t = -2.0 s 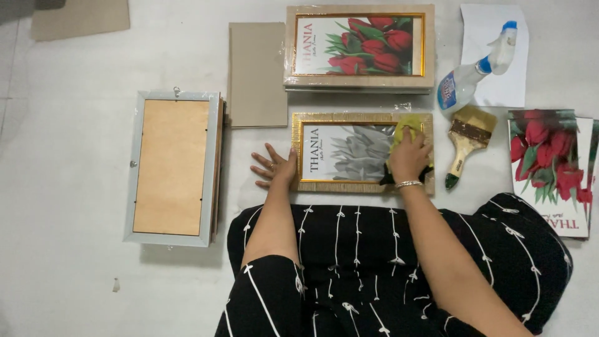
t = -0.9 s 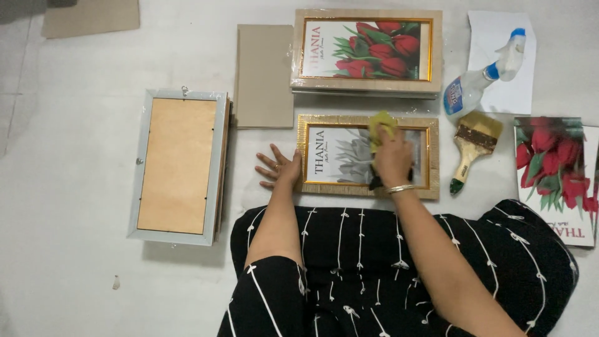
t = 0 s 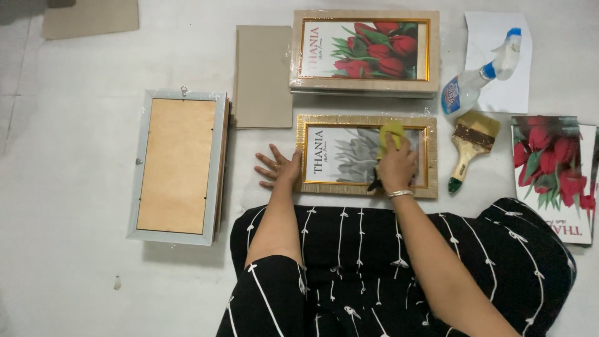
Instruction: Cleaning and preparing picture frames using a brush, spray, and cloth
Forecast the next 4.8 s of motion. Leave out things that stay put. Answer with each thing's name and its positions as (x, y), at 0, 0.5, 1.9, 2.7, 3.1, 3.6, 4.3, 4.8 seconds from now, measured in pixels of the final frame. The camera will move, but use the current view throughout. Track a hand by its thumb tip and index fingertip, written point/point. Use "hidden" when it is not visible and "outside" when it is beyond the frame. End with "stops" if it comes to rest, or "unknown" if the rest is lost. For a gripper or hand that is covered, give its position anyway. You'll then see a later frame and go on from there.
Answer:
yellow and black cloth: (392, 136) (327, 145) (401, 172) (388, 178) (404, 138) (364, 173) (335, 170) (329, 160)
right hand: (387, 154)/(389, 135) (333, 168)/(321, 150) (411, 179)/(399, 172) (399, 182)/(389, 174) (414, 142)/(407, 136) (375, 184)/(364, 174) (343, 175)/(335, 169) (337, 167)/(326, 158)

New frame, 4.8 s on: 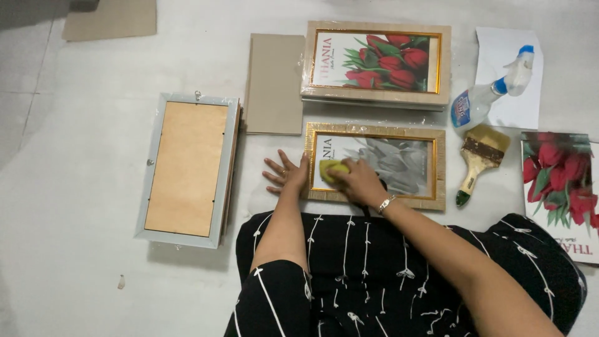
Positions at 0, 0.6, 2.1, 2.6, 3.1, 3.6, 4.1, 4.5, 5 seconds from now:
yellow and black cloth: (334, 171) (333, 139) (313, 130) (427, 142) (313, 147) (421, 160) (310, 165) (400, 169) (407, 167)
left hand: (305, 153)/(278, 153) (300, 150)/(277, 152) (298, 148)/(278, 151) (297, 150)/(276, 152) (296, 149)/(276, 151) (297, 149)/(275, 151) (295, 150)/(274, 151) (296, 151)/(286, 151) (295, 164)/(292, 159)
right hand: (342, 178)/(332, 169) (337, 153)/(328, 141) (317, 148)/(307, 130) (421, 156)/(421, 139) (315, 165)/(309, 149) (411, 175)/(418, 156) (314, 185)/(308, 171) (408, 182)/(399, 170) (408, 184)/(415, 160)

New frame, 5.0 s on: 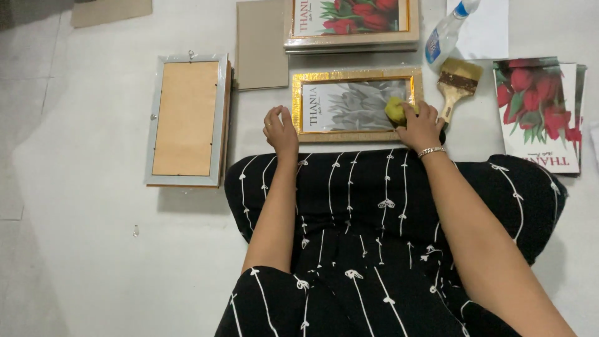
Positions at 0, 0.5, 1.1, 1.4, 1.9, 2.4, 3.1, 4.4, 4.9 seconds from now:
yellow and black cloth: (397, 111) (389, 117) (297, 151) (373, 131) (298, 145) (387, 114) (339, 106) (391, 118) (317, 146)
left hand: (286, 108)/(284, 108) (320, 150)/(315, 149) (317, 179)/(312, 182) (283, 149)/(284, 149) (288, 143)/(285, 140) (289, 143)/(285, 137) (292, 143)/(287, 133) (293, 141)/(289, 132) (292, 137)/(290, 131)
right hand: (399, 127)/(405, 105) (393, 124)/(399, 109) (304, 156)/(297, 148) (378, 142)/(371, 132) (306, 154)/(298, 144) (387, 127)/(383, 111) (347, 116)/(338, 104) (381, 136)/(385, 118) (327, 157)/(319, 148)

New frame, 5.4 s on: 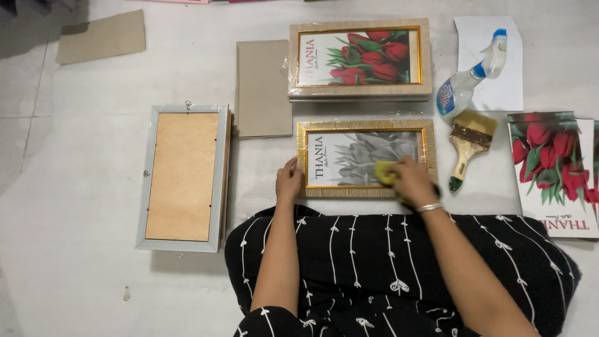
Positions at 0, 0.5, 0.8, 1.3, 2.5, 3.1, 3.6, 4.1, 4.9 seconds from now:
yellow and black cloth: (387, 172) (330, 174) (404, 160) (311, 168) (329, 132) (346, 171) (320, 130) (326, 152) (382, 123)
left hand: (302, 169)/(298, 159) (301, 168)/(298, 159) (301, 168)/(298, 159) (301, 167)/(298, 160) (302, 168)/(298, 161) (301, 167)/(300, 161) (295, 161)/(298, 161) (288, 157)/(299, 160) (290, 157)/(300, 159)
right hand: (395, 180)/(387, 172) (340, 180)/(333, 174) (412, 168)/(403, 164) (321, 179)/(312, 169) (336, 148)/(326, 132) (354, 182)/(346, 170) (326, 145)/(317, 131) (331, 161)/(328, 154) (386, 135)/(377, 124)

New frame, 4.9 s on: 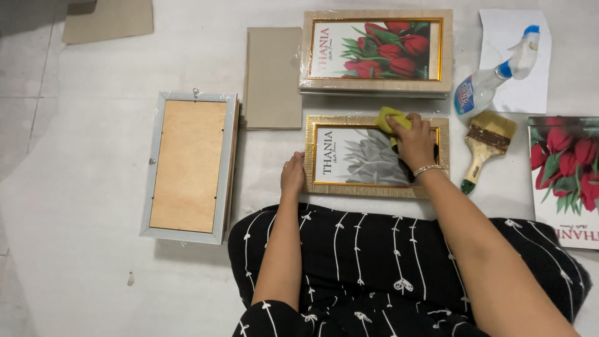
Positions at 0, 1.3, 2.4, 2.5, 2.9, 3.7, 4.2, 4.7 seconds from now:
yellow and black cloth: (393, 121) (423, 139) (379, 148) (363, 175) (369, 125) (331, 150) (330, 128) (323, 177)
right hand: (397, 134)/(387, 122) (430, 144)/(420, 137) (386, 159)/(378, 149) (370, 178)/(362, 172) (372, 139)/(362, 129) (335, 159)/(326, 149) (333, 134)/(329, 130) (329, 179)/(322, 174)

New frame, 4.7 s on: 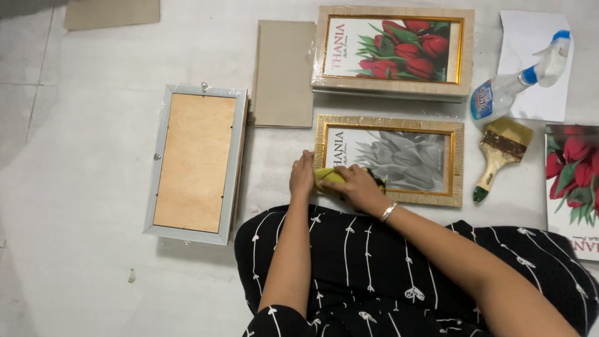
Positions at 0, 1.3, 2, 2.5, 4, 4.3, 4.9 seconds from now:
yellow and black cloth: (328, 180) (400, 179) (427, 182) (434, 136) (332, 159) (358, 167) (370, 175)
right hand: (335, 182)/(327, 177) (408, 181)/(396, 176) (436, 188)/(422, 178) (438, 147)/(427, 131) (336, 171)/(330, 159) (360, 179)/(351, 168) (380, 186)/(366, 176)

